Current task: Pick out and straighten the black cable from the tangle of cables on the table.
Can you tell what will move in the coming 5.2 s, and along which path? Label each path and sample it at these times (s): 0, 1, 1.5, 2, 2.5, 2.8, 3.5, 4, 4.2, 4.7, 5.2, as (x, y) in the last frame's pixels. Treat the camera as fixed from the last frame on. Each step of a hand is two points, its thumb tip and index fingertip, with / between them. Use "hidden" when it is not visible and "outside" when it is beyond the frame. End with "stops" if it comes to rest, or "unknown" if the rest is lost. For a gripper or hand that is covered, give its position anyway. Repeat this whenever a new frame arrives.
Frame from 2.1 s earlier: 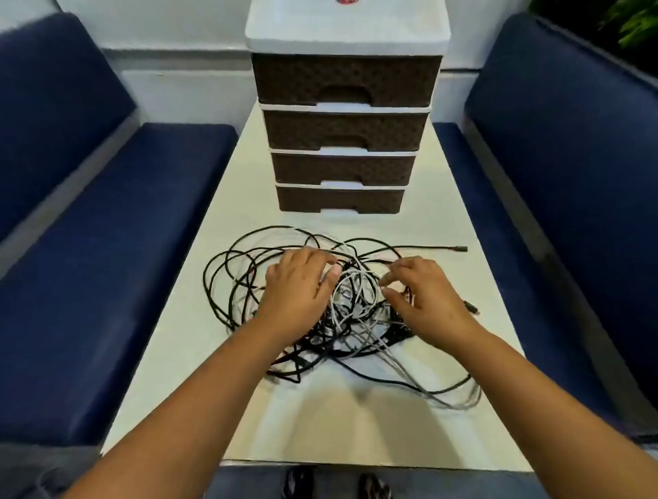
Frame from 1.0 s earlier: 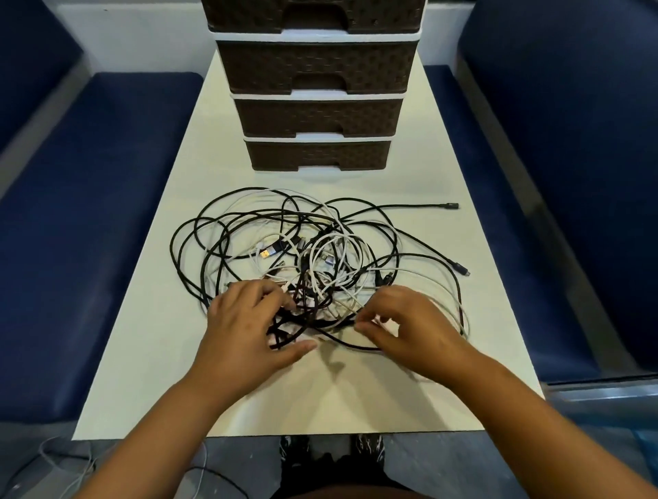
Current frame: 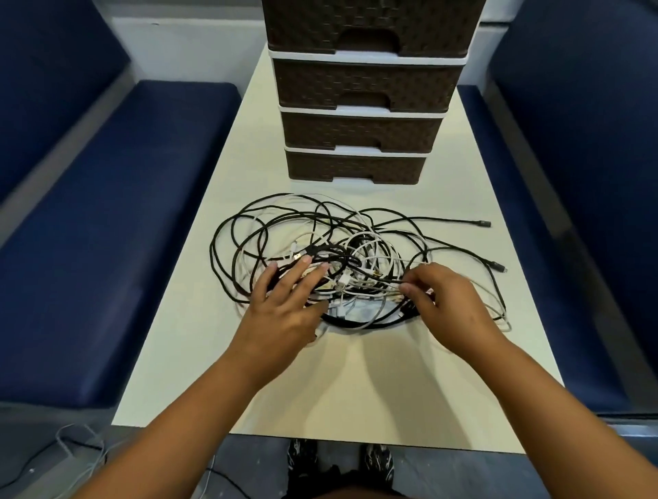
black multi-head charging cable: hidden outside (331, 77) outside hidden hidden outside (316, 66) (346, 126) (380, 248) (401, 266)
tangle of black and white cables: (334, 268) (326, 264) (326, 264) (336, 253) (347, 232) (341, 236) (349, 266) (347, 277) (347, 277) (347, 277) (335, 274)
left hand: (310, 323)/(319, 312) outside outside/(329, 7) (287, 191)/(287, 213) (261, 173)/(262, 192) (251, 173)/(253, 193) (311, 256)/(298, 251) (298, 195)/(299, 239) (271, 221)/(249, 262) (281, 330)/(254, 339) (317, 282)/(323, 223)
right hand: (403, 283)/(402, 288) (353, 197)/(350, 184) (324, 91)/(322, 118) outside unknown

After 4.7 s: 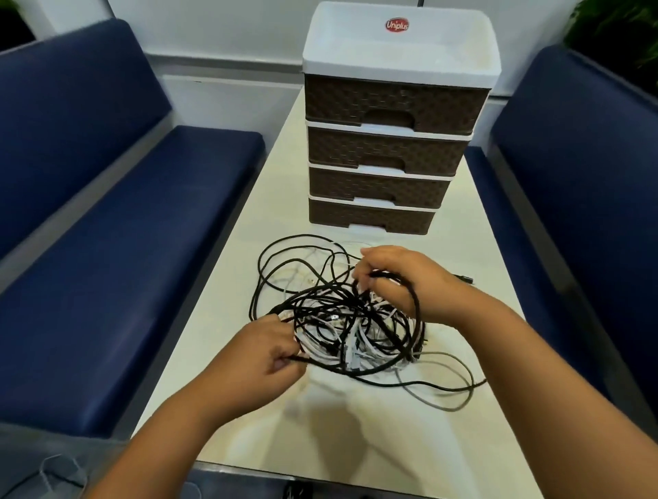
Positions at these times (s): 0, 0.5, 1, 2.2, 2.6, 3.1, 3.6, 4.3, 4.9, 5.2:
black multi-head charging cable: (396, 293) (415, 312) (431, 354) (403, 345) (361, 244) (348, 227) (336, 186) (367, 91) (399, 204) (410, 102)
tangle of black and white cables: (341, 319) (354, 314) (359, 312) (352, 314) (342, 325) (342, 325) (342, 325) (342, 325) (342, 325) (368, 301)
left hand: (301, 364)/(278, 370) (334, 321)/(341, 266) (341, 295)/(335, 290) (349, 257)/(341, 253) (360, 245)/(363, 226) (297, 184)/(301, 211) (366, 121)/(374, 135) (317, 156)/(324, 191) (376, 258)/(376, 248) (378, 271)/(368, 272)
right hand: (374, 283)/(361, 290) (426, 329)/(417, 322) (428, 340)/(439, 365) (387, 351)/(402, 362) (364, 259)/(364, 271) (402, 265)/(394, 282) (321, 245)/(321, 242) (403, 244)/(378, 206) (389, 201)/(379, 211) (393, 102)/(378, 119)

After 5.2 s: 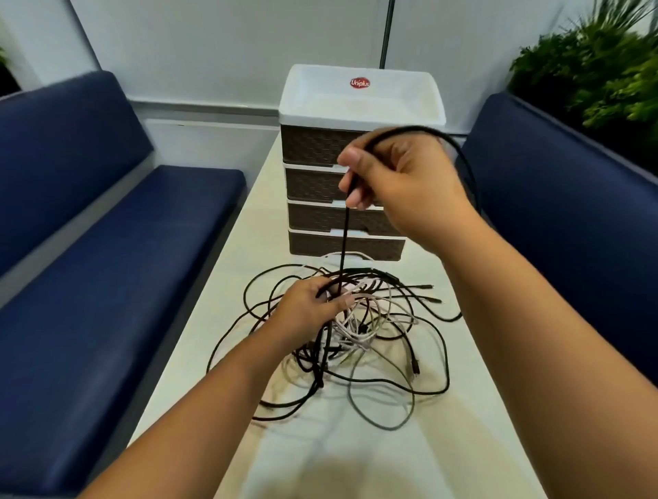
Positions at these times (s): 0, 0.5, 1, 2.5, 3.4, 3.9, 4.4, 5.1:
black multi-head charging cable: (365, 154) (394, 187) (343, 297) (344, 277) (361, 281) (388, 231) (364, 238) (402, 241)
tangle of black and white cables: (344, 324) (335, 325) (332, 321) (330, 314) (334, 311) (337, 306) (340, 318) (344, 308)
left hand: (353, 296)/(345, 297) (337, 307)/(327, 302) (339, 283)/(335, 293) (324, 301)/(317, 297) (315, 273)/(307, 285) (308, 270)/(297, 260) (342, 291)/(344, 283) (315, 270)/(320, 277)
right hand: (351, 154)/(340, 167) (412, 165)/(396, 170) (340, 302)/(343, 304) (343, 275)/(339, 282) (358, 286)/(358, 297) (397, 212)/(386, 220) (369, 208)/(359, 218) (408, 207)/(394, 215)

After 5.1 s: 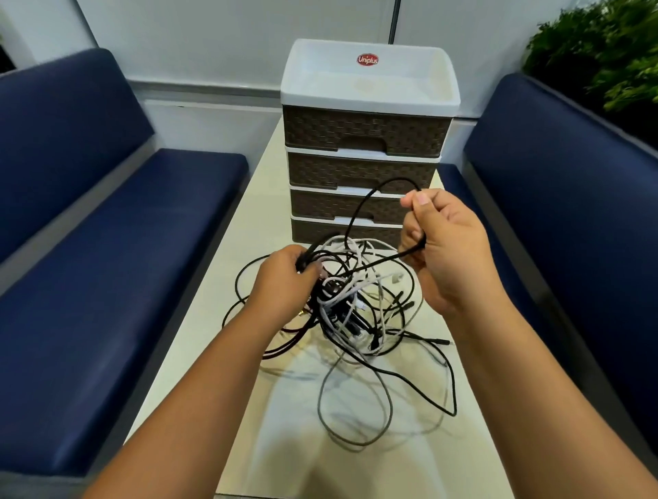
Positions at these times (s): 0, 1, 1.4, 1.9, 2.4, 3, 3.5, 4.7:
black multi-head charging cable: (411, 231) (421, 232) (383, 216) (372, 195) (367, 219) (350, 215) (367, 164) outside
tangle of black and white cables: (347, 300) (344, 301) (346, 311) (355, 312) (351, 306) (341, 304) (345, 297) (342, 305)
left hand: (318, 260)/(323, 268) (356, 243)/(334, 243) (303, 226)/(305, 219) (364, 302)/(354, 273) (335, 228)/(343, 242) (356, 186)/(356, 204) (341, 238)/(345, 236) (323, 273)/(326, 273)
right hand: (419, 195)/(403, 204) (432, 217)/(417, 219) (404, 181)/(389, 189) (399, 148)/(383, 151) (435, 195)/(418, 200) (359, 225)/(356, 213) (384, 169)/(379, 175) outside

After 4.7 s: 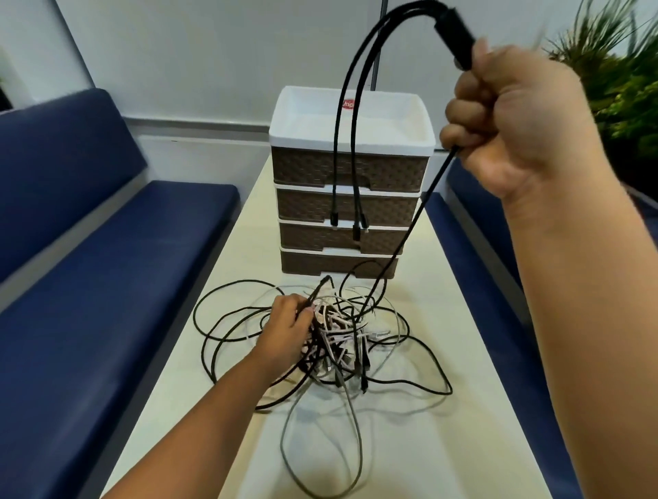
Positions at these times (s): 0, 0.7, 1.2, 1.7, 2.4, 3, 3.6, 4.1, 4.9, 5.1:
black multi-head charging cable: (452, 46) (467, 40) hidden hidden (337, 259) (363, 263) (411, 198) (432, 144) (402, 203) (430, 181)
left hand: (312, 306)/(315, 305) (349, 259)/(354, 246) unknown
right hand: (471, 56)/(474, 66) (484, 58)/(496, 72) unknown

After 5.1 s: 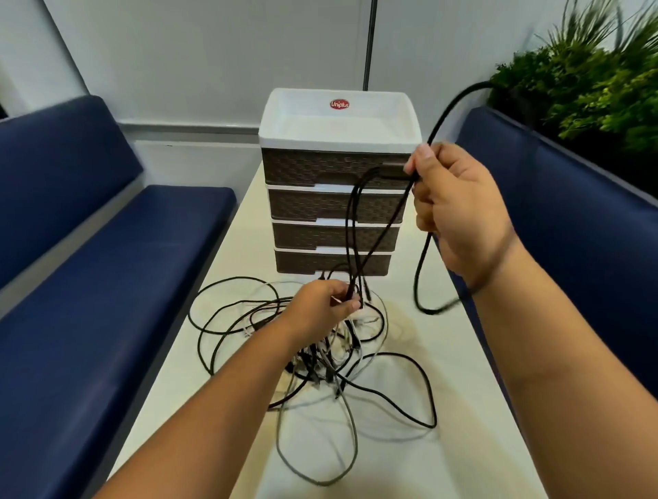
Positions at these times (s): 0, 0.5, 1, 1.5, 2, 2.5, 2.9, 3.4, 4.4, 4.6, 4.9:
black multi-head charging cable: (411, 177) (406, 230) (344, 266) (345, 265) (362, 257) (373, 261) (376, 259) (358, 271) (371, 293) (379, 289) (396, 252)
left hand: (361, 301)/(358, 304) (333, 267)/(329, 287) (335, 266)/(330, 269) (323, 264)/(327, 263) (334, 334)/(338, 327) (330, 351)/(335, 349) (320, 384)/(313, 365) (331, 317)/(320, 330) (302, 304)/(293, 299) (296, 307)/(293, 304) (298, 316)/(293, 316)
right hand: (421, 148)/(408, 170) (409, 213)/(409, 231) (334, 282)/(331, 279) (331, 272)/(342, 287) (354, 253)/(354, 266) (361, 257)/(360, 267) (368, 257)/(363, 269) (354, 269)/(347, 283) (342, 314)/(353, 321) (361, 293)/(367, 315) (396, 250)/(386, 269)

